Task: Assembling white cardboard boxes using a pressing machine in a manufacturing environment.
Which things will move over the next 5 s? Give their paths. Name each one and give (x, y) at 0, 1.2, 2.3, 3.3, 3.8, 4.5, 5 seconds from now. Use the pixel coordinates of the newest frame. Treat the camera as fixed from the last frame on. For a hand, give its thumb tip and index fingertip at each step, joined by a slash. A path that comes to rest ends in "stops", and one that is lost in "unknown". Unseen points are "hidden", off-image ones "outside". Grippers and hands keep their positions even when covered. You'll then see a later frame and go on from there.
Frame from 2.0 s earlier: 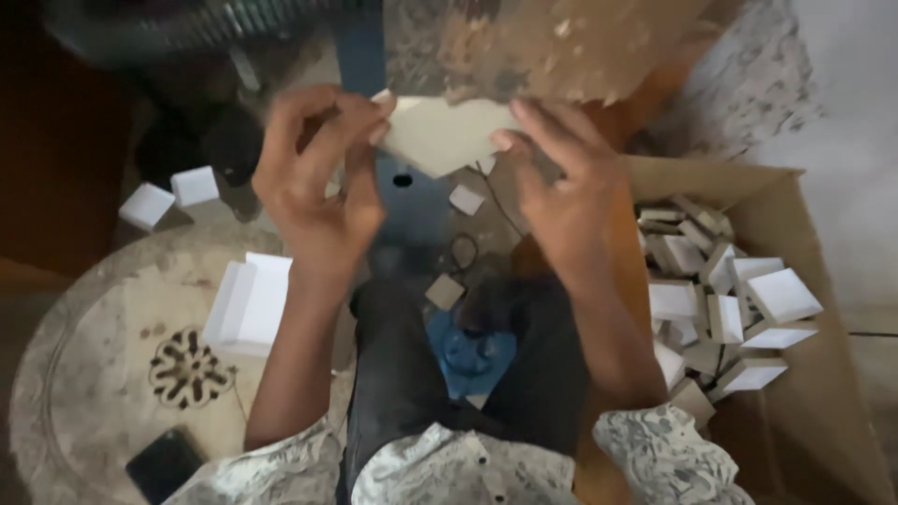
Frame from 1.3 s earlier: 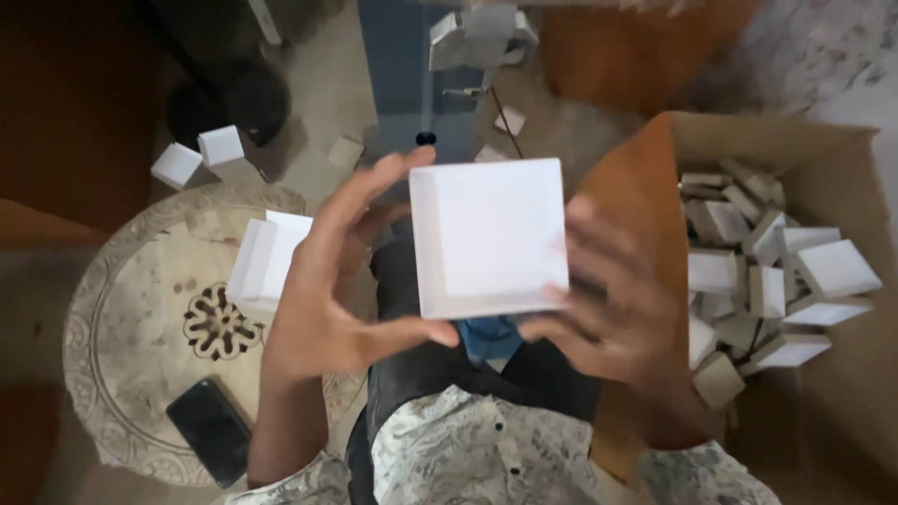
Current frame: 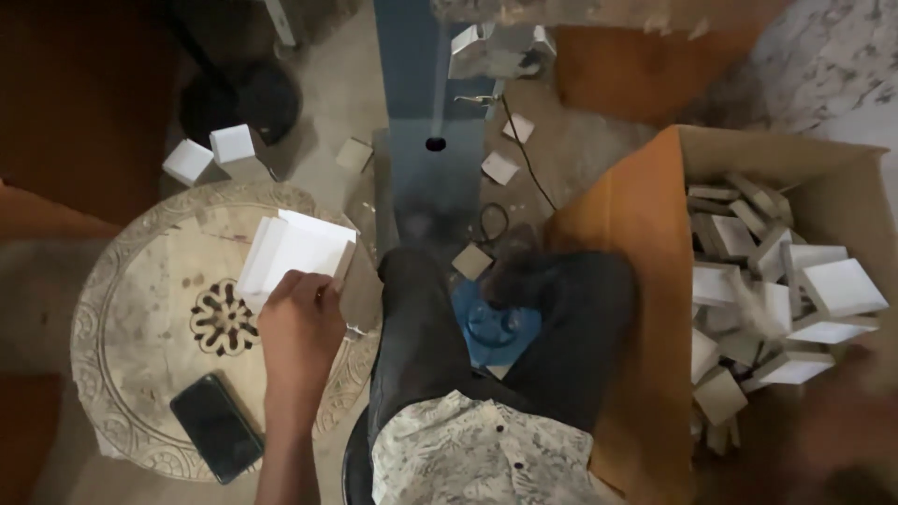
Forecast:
white cardboard box: (297, 258) (464, 73) (510, 86) (496, 261) (488, 360) hidden hidden
white cardboard box: hidden (295, 266) (295, 266) (295, 266) (295, 266) (316, 266) (300, 271)
left hand: (330, 289)/(329, 287) (409, 64)/(409, 22) (467, 126)/(478, 98) (482, 300)/(453, 156) (498, 378)/(469, 270) (353, 282)/(351, 284) (363, 297)/(357, 294)

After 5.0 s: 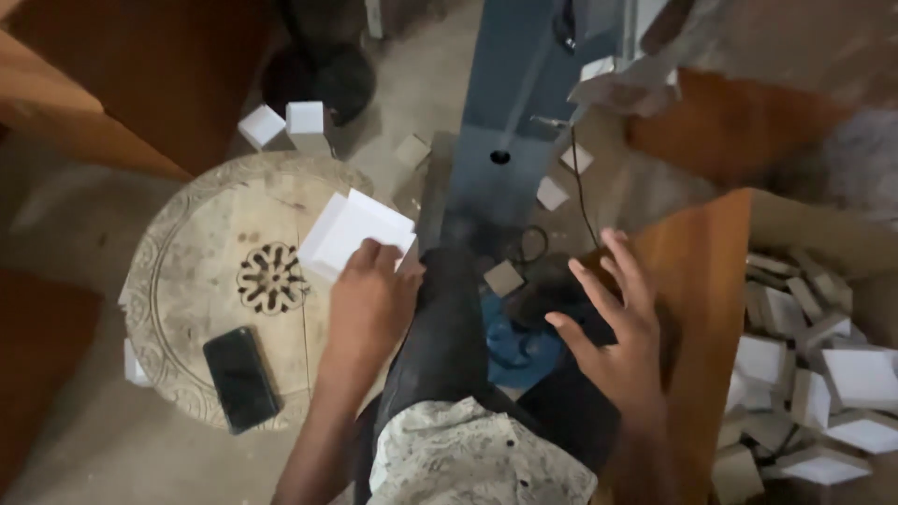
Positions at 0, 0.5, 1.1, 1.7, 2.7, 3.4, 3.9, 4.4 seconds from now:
white cardboard box: (358, 236) (464, 237) (597, 119) (620, 80) (615, 94) (618, 73) (605, 75) (615, 88)
left hand: (411, 276)/(406, 272) (430, 270)/(428, 261) (549, 77)/(575, 45) (555, 80)/(576, 51) (566, 64)/(569, 35) (573, 56)/(580, 22) (545, 87)/(590, 49) (559, 64)/(575, 33)
right hand: (560, 320)/(581, 268) (544, 294)/(560, 249) (653, 116)/(674, 114) (656, 107)/(689, 94) (678, 107)/(705, 99) (670, 86)/(696, 78) (686, 97)/(719, 66) (677, 104)/(689, 100)

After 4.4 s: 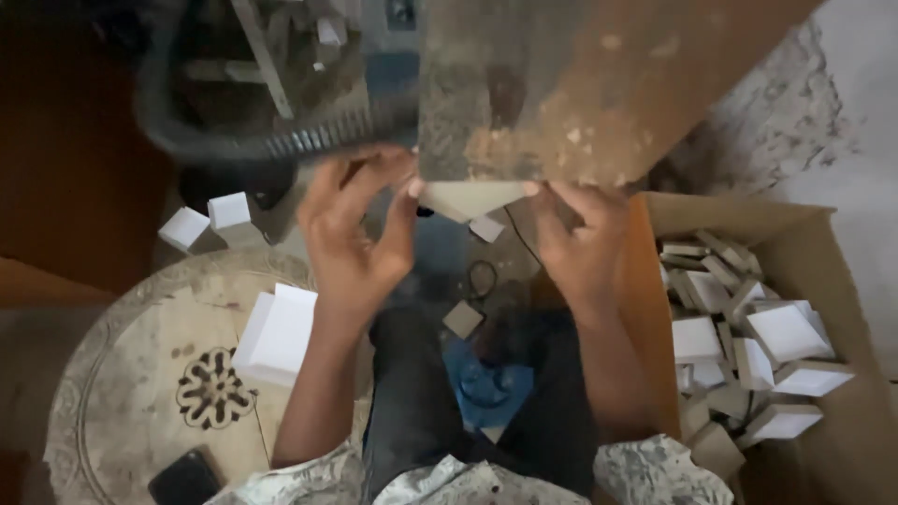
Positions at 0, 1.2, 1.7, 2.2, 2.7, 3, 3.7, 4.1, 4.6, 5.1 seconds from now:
white cardboard box: (470, 196) (477, 236) (473, 206) (482, 231) (522, 378) (519, 402) (532, 412) (569, 407) hidden hidden
white cardboard box: (276, 334) (276, 334) (276, 334) (276, 334) (276, 334) (276, 334) (276, 334) (276, 334) (322, 357) (483, 253)
left hand: (407, 196)/(408, 173) (421, 253)/(423, 226) (407, 186)/(398, 171) (451, 262)/(406, 179) (462, 463)/(432, 308) (461, 482)/(457, 341) (474, 477)/(473, 355) (460, 466)/(439, 358) (337, 392)/(338, 388) (429, 261)/(419, 231)
right hand: (532, 192)/(542, 185) (526, 252)/(548, 201) (536, 191)/(554, 179) (538, 254)/(548, 224) (572, 452)/(581, 308) (575, 473)/(585, 332) (577, 503)/(585, 376) (609, 501)/(636, 391) (680, 408)/(737, 379) (513, 256)/(561, 211)

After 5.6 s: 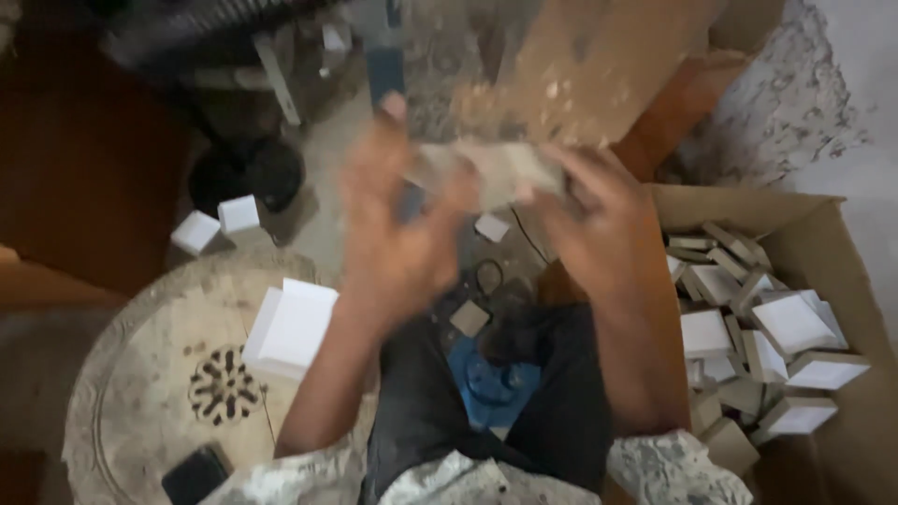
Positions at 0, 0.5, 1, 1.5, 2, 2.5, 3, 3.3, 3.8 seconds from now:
white cardboard box: (484, 171) (466, 159) (474, 148) (464, 143) (477, 147) (502, 283) (512, 344) (514, 358) (635, 335)
left hand: (435, 191)/(451, 165) (400, 146)/(414, 133) (408, 147)/(416, 125) (445, 172)/(459, 144) (414, 153)/(419, 125) (446, 346)/(416, 215) (460, 406)/(425, 275) (461, 425)/(444, 298) (444, 395)/(407, 297)
right hand: (519, 188)/(537, 159) (515, 153)/(534, 123) (520, 146)/(534, 111) (519, 156)/(544, 104) (520, 147)/(533, 107) (511, 325)/(512, 321) (565, 410)/(566, 268) (559, 428)/(562, 299) (638, 417)/(693, 315)

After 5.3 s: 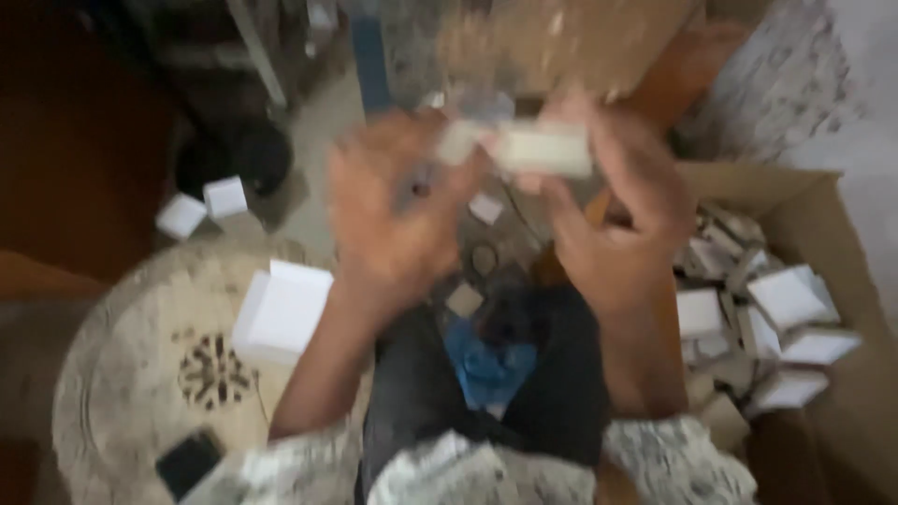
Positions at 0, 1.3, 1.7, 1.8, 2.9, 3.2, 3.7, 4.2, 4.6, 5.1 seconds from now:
white cardboard box: (512, 147) (483, 109) (466, 121) (470, 131) (498, 316) (497, 323) (519, 324) (635, 289) (710, 265) (710, 265)
white cardboard box: (282, 311) (282, 311) (282, 311) (282, 311) (282, 311) (282, 311) (282, 311) (296, 295) (446, 157) (442, 113)
left hand: (459, 168)/(482, 131) (433, 139)/(464, 109) (398, 120)/(406, 89) (400, 123)/(408, 90) (456, 412)/(427, 270) (449, 421)/(421, 272) (457, 413)/(408, 252) (322, 317)/(322, 311) (405, 179)/(380, 132) (392, 131)/(402, 98)
right hand: (528, 156)/(534, 115) (507, 129)/(520, 73) (505, 125)/(522, 78) (508, 121)/(530, 75) (551, 392)/(560, 262) (553, 399)/(564, 269) (573, 403)/(594, 256) (604, 325)/(666, 259) (487, 189)/(520, 130) (507, 130)/(523, 116)

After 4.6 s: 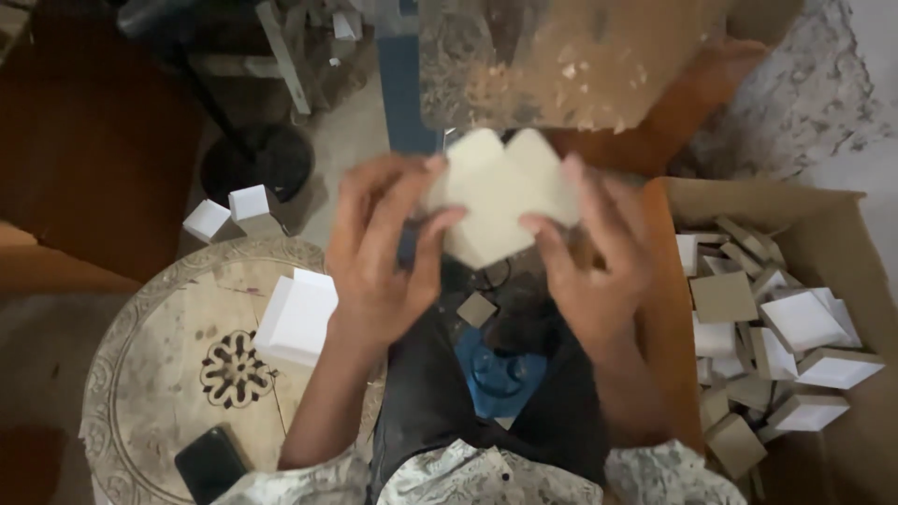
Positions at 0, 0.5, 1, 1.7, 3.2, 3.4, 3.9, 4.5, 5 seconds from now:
white cardboard box: (494, 194) (487, 148) (476, 151) (514, 187) (486, 151) (500, 170) (497, 246) (526, 264) (504, 188)
left hand: (450, 211)/(436, 169) (437, 167)/(454, 140) (420, 148)/(420, 131) (474, 204)/(461, 151) (433, 163)/(418, 114) (454, 219)/(407, 122) (445, 318)/(401, 160) (460, 313)/(465, 239) (444, 194)/(438, 183)
right hand: (521, 222)/(555, 171) (537, 169)/(551, 157) (514, 159)/(528, 140) (525, 209)/(563, 154) (548, 164)/(557, 134) (543, 217)/(555, 180) (541, 305)/(566, 227) (576, 318)/(554, 231) (540, 189)/(552, 162)

